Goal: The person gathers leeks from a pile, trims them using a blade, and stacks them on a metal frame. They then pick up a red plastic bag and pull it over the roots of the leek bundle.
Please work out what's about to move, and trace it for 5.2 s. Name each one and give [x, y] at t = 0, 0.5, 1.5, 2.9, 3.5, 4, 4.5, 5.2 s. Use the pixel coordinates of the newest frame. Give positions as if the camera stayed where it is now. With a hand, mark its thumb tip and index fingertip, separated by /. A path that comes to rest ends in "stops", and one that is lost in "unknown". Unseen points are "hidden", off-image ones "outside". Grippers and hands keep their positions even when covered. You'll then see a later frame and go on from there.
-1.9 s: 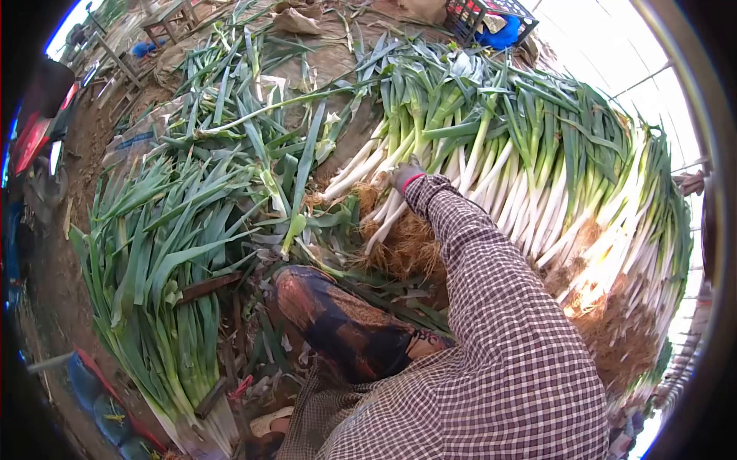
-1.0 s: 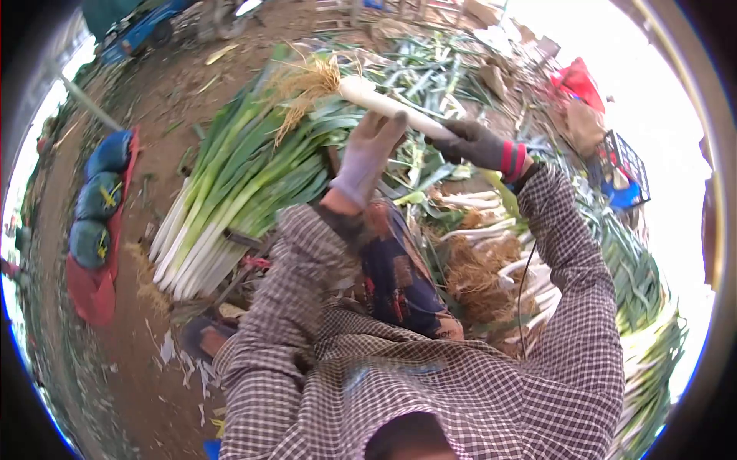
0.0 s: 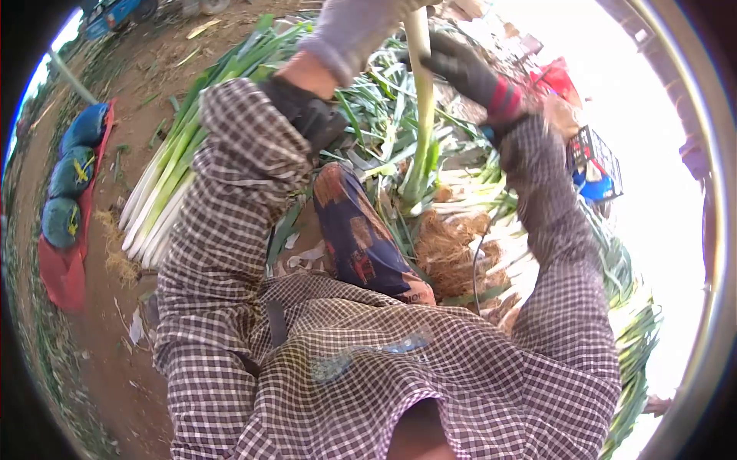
leek with roots: [424, 92] [309, 6] [163, 154] hidden hidden hidden hidden hidden
leek with roots: hidden hidden hidden hidden hidden [500, 191] [503, 171] [427, 59]
left hand: outside outside [132, 205]/[142, 206] [173, 150]/[170, 149] [164, 153]/[159, 150] [159, 153]/[152, 151] [161, 155]/[156, 151] [438, 72]/[436, 68]
right hand: [416, 65]/[405, 47] [381, 73]/[390, 51] [211, 105]/[190, 99] [208, 118]/[207, 94] [464, 190]/[467, 193] [480, 210]/[481, 211] [501, 177]/[499, 167] [442, 26]/[431, 13]

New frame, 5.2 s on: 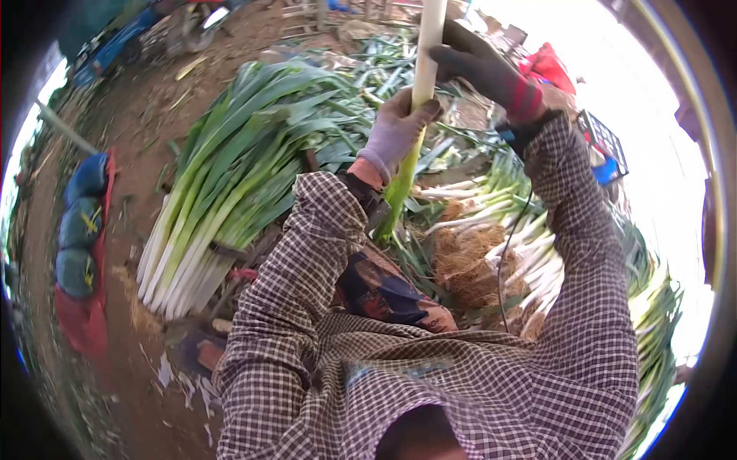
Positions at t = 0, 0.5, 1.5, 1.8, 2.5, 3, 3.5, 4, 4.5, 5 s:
leek with roots: [423, 92] [334, 71] [159, 216] [167, 210] [160, 224] hidden hidden hidden hidden hidden
left hand: [435, 103]/[432, 97] [282, 83]/[267, 74] [160, 235]/[161, 237] [148, 239]/[149, 238] [137, 284]/[131, 293] [163, 229]/[149, 231] [172, 220]/[159, 224] [167, 229]/[156, 225] [154, 240]/[147, 232] [149, 237]/[141, 232]
right hand: [433, 55]/[419, 39] [359, 121]/[354, 113] [177, 192]/[166, 188] [180, 194]/[177, 188] [185, 220]/[166, 190] [190, 214]/[173, 189] [233, 142]/[221, 117] [370, 89]/[376, 77] [475, 208]/[477, 208] [480, 207]/[475, 200]

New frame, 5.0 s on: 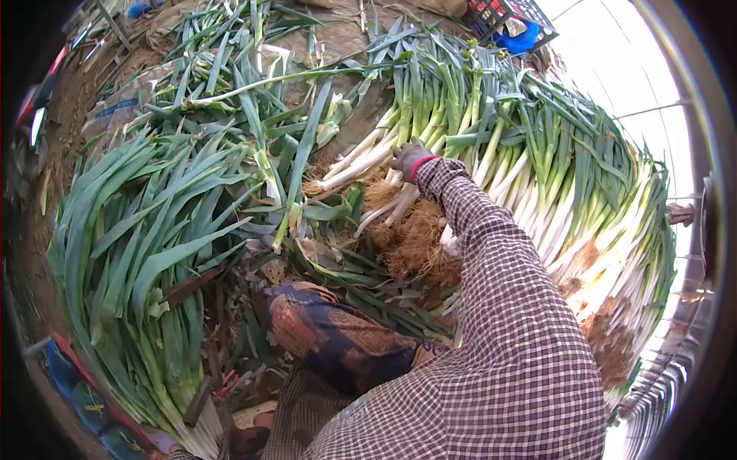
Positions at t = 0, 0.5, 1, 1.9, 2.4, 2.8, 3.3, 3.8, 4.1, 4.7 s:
leek with roots: [411, 147] [412, 187] [372, 197] [239, 322] [266, 347] [217, 138] [38, 332] [133, 420] [132, 414] [128, 406]
left hand: [145, 423]/[137, 422] [144, 419]/[137, 420] [139, 417]/[133, 419] [130, 416]/[135, 389] [232, 434]/[231, 423] [256, 450]/[244, 438] [143, 423]/[137, 424] [147, 432]/[142, 431] [157, 443]/[152, 441] [169, 432]/[163, 431]
right hand: [406, 175]/[394, 165] [394, 234]/[380, 223] [326, 242]/[317, 219] [301, 276]/[287, 258] [317, 248]/[282, 257] [292, 69]/[243, 63] unknown

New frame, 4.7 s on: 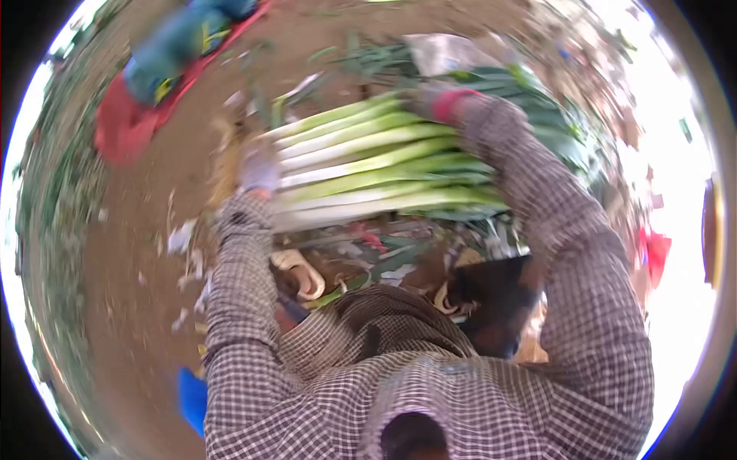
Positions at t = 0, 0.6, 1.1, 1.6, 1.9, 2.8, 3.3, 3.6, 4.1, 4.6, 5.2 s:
leek with roots: hidden hidden hidden hidden [554, 323] [593, 306] [635, 309] [645, 321] [639, 301] [638, 325] [635, 283]
left hand: [271, 156]/[265, 146] [249, 133]/[249, 125] [398, 136]/[398, 120] [436, 207]/[431, 181] [446, 221]/[441, 202] [413, 235]/[416, 220] [591, 296]/[601, 285] [620, 327]/[630, 305] [640, 313]/[640, 301] [633, 339]/[630, 324] [644, 301]/[635, 290]
right hand: [408, 108]/[409, 102] [534, 209]/[532, 203] [548, 324]/[547, 325] [541, 318]/[539, 316] [538, 317]/[537, 309] [590, 302]/[591, 297] [672, 285]/[667, 274] [690, 303]/[691, 283] [609, 340]/[618, 308] [603, 366]/[604, 341] [585, 323]/[591, 303]

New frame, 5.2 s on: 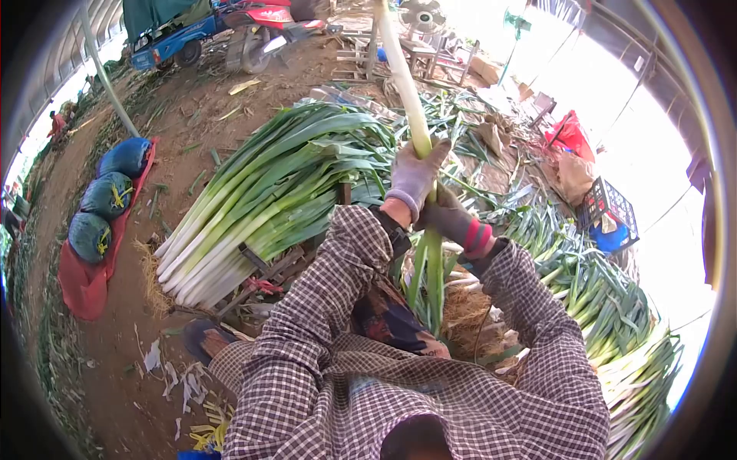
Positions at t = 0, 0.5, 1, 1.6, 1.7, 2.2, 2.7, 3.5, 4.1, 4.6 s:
leek with roots: [420, 138] [422, 124] [226, 100] [201, 189] [205, 193] [221, 176] hidden hidden hidden hidden
left hand: [442, 137]/[433, 142] [219, 134]/[220, 148] [204, 197]/[198, 198] [186, 205]/[186, 204] [181, 215]/[180, 213] [183, 224]/[185, 222] [217, 200]/[215, 190] [192, 181]/[190, 176] [217, 141]/[214, 138] [220, 158]/[216, 154]
right hand: [414, 208]/[410, 192] [439, 164]/[438, 145] [246, 96]/[237, 87] [220, 177]/[213, 174] [222, 179]/[216, 175] [241, 152]/[238, 151] [230, 170]/[238, 164] [477, 259]/[479, 263] [489, 276]/[493, 278] [485, 288]/[483, 287]

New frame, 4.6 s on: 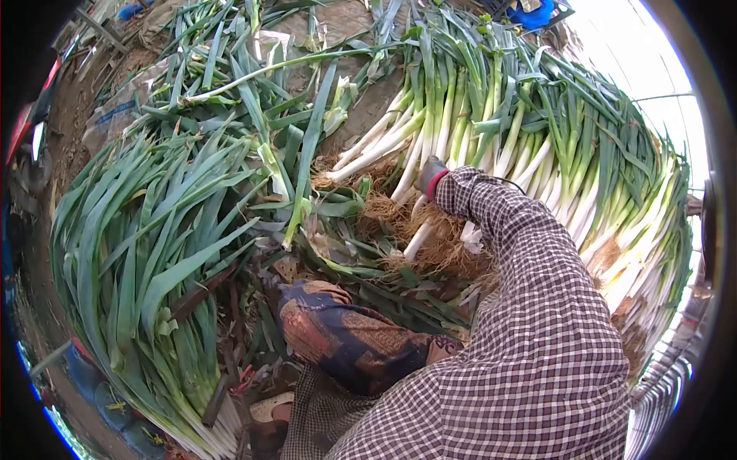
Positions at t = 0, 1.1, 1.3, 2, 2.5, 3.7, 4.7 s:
pair of leeks: hidden hidden [442, 142] [448, 131] [369, 198] [269, 119] [83, 397]
left hand: [111, 383]/[105, 377] [168, 407]/[160, 402] [172, 412]/[163, 406] [185, 420]/[177, 416] [213, 452]/[206, 448] [204, 444]/[176, 432] [68, 379]/[64, 327]
right hand: [431, 190]/[426, 185] [436, 185]/[425, 176] [432, 182]/[423, 173] [440, 166]/[435, 159] [373, 225]/[347, 213] [261, 171]/[259, 130] outside/[113, 414]

